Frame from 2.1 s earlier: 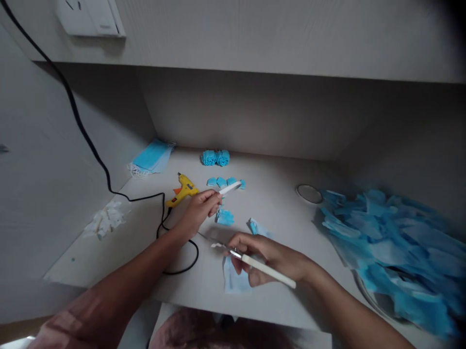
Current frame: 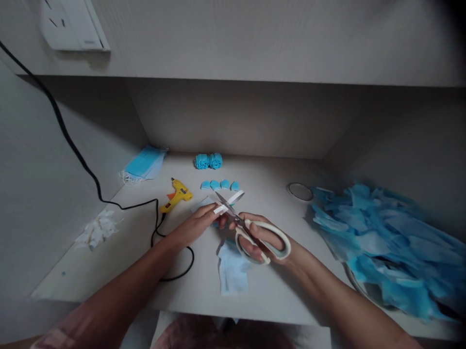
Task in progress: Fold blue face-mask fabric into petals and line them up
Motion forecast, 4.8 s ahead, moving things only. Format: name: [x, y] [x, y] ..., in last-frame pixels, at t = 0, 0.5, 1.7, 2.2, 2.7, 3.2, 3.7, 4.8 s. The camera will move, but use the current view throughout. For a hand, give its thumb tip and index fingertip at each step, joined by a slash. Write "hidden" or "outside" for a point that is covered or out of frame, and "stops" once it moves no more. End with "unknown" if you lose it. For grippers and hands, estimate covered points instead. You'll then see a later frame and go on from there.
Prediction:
white-handled scissors: [246, 226] [250, 224] [241, 236] [245, 238] [238, 245] [262, 233] [256, 222] [252, 225]
thin white tape roll: [231, 202] [236, 204] [233, 209] [235, 209] [209, 203] [208, 213] [211, 193] [213, 194]
left hand: [221, 208]/[224, 221] [224, 209]/[223, 221] [226, 213]/[225, 218] [227, 216]/[232, 217] [214, 198]/[230, 217] [205, 191]/[224, 204] [209, 200]/[219, 193] [210, 197]/[218, 193]
right hand: [250, 222]/[232, 227] [254, 219]/[236, 225] [235, 252]/[230, 237] [244, 255]/[233, 242] [234, 266]/[232, 252] [263, 251]/[244, 235] [262, 226]/[241, 222] [257, 228]/[239, 227]

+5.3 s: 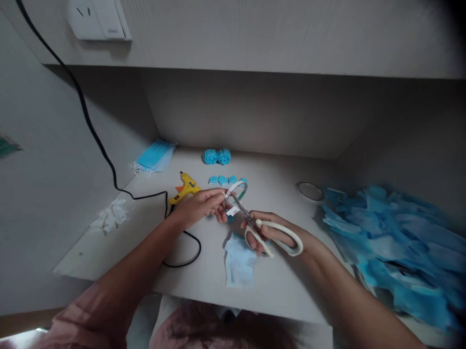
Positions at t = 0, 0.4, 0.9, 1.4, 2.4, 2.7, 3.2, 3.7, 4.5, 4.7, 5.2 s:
white-handled scissors: [256, 225] [253, 225] [256, 223] [250, 236] [262, 219] [259, 217] [251, 227] [251, 224] [251, 232] [248, 237] [240, 267]
thin white tape roll: [235, 192] [241, 199] [241, 196] [229, 209] [224, 194] [225, 191] [226, 192] [233, 199] [226, 206] stops
left hand: [226, 196]/[235, 199] [229, 205]/[241, 200] [227, 206]/[241, 200] [227, 208]/[228, 217] [215, 184]/[226, 189] [219, 191]/[230, 186] [215, 183]/[226, 190] [227, 196]/[226, 205] [219, 188]/[228, 206] [222, 199]/[224, 211] [225, 200]/[221, 209]
right hand: [261, 228]/[244, 231] [256, 226]/[237, 228] [258, 221]/[237, 226] [255, 241]/[232, 242] [279, 229]/[243, 219] [270, 214]/[241, 219] [258, 223]/[233, 231] [259, 220]/[233, 227] [256, 228]/[233, 236] [250, 237]/[228, 244] [232, 297]/[226, 282]

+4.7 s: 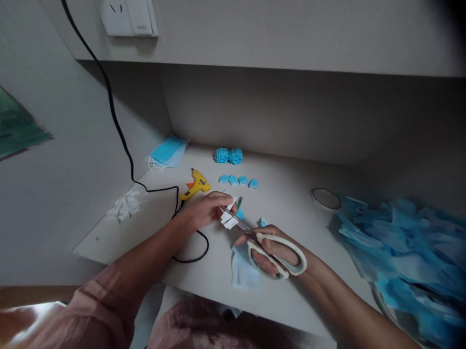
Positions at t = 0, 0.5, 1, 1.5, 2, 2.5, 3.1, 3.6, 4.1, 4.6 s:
white-handled scissors: [258, 240] [244, 269] [400, 250] outside [321, 312] [265, 281] [289, 220] [300, 219] stops
thin white tape roll: [235, 207] [236, 208] [271, 203] [301, 199] stops
small blue-and-white mask fabric square: [263, 223] [263, 223] [263, 223] [263, 223] [263, 223] [263, 223] [263, 223] [263, 223] [260, 220] [253, 212]
right hand: [261, 240]/[238, 244] [240, 299]/[233, 283] [381, 228]/[348, 199] [370, 256]/[337, 244] [299, 245]/[288, 248] [290, 257]/[274, 247] [305, 223]/[299, 221] [275, 222]/[276, 227] [253, 207]/[256, 211] [258, 203]/[258, 195]

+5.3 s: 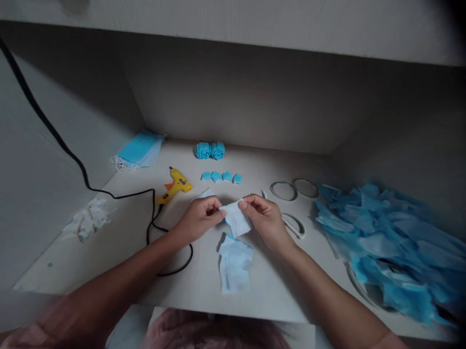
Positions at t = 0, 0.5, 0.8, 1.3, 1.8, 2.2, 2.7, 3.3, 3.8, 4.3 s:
small blue-and-white mask fabric square: [236, 218] [234, 215] [227, 210] [237, 210] [230, 212] [229, 212] [231, 208] [237, 202] [224, 199] [223, 209]
left hand: [226, 212]/[219, 216] [231, 212]/[231, 201] [223, 209]/[221, 211] [220, 196]/[228, 199] [226, 215]/[230, 201] [227, 214]/[230, 203] [224, 205]/[220, 214] [221, 201]/[227, 200] [225, 207]/[230, 191] [226, 212]/[227, 189]
right hand: [239, 203]/[240, 207] [236, 206]/[236, 209] [253, 195]/[252, 177] [242, 209]/[241, 209] [236, 209]/[230, 204] [237, 207]/[233, 207] [240, 204]/[236, 203] [241, 202]/[239, 200] [240, 211]/[231, 194] [238, 215]/[232, 194]

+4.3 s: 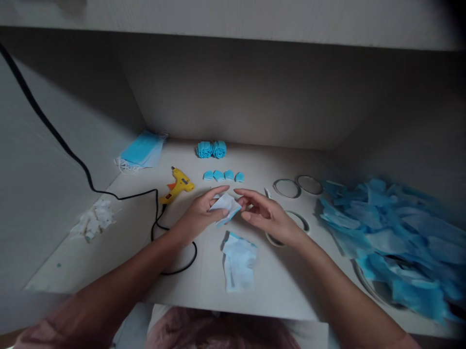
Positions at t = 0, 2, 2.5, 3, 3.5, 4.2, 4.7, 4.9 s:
small blue-and-white mask fabric square: [226, 207] [229, 196] [231, 200] [231, 199] [234, 199] [236, 208] [236, 213] [236, 219]
left hand: [229, 210]/[229, 187] [221, 197]/[221, 207] [226, 204]/[223, 219] [227, 205]/[228, 220] [233, 212]/[230, 219] [228, 207]/[227, 211] [232, 214]/[228, 227] [232, 220]/[227, 232]
right hand: [241, 213]/[234, 192] [250, 202]/[247, 177] [238, 218]/[236, 220] [241, 206]/[241, 209] [242, 203]/[242, 186] [236, 211]/[232, 196] [236, 209]/[234, 194] [235, 211]/[237, 211]

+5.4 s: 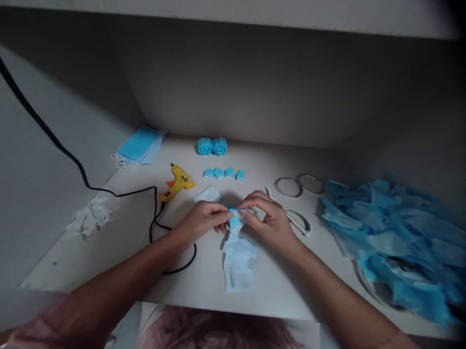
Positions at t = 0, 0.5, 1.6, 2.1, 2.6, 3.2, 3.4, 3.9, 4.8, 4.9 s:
small blue-and-white mask fabric square: [235, 220] [237, 218] [235, 211] [234, 214] [239, 213] [236, 214] [237, 214] [231, 205] stops
left hand: [233, 214]/[229, 225] [234, 213]/[230, 223] [230, 207]/[225, 215] [230, 207]/[225, 214] [232, 207]/[229, 214] [233, 212]/[226, 219] [233, 211]/[227, 217] [229, 203]/[221, 215] stops
right hand: [243, 210]/[239, 212] [248, 211]/[239, 215] [237, 208]/[238, 217] [232, 212]/[236, 220] [238, 213]/[242, 221] [238, 206]/[243, 221] [236, 210]/[246, 222] [246, 202]/[240, 196] [235, 211]/[237, 191] [236, 212]/[236, 190]

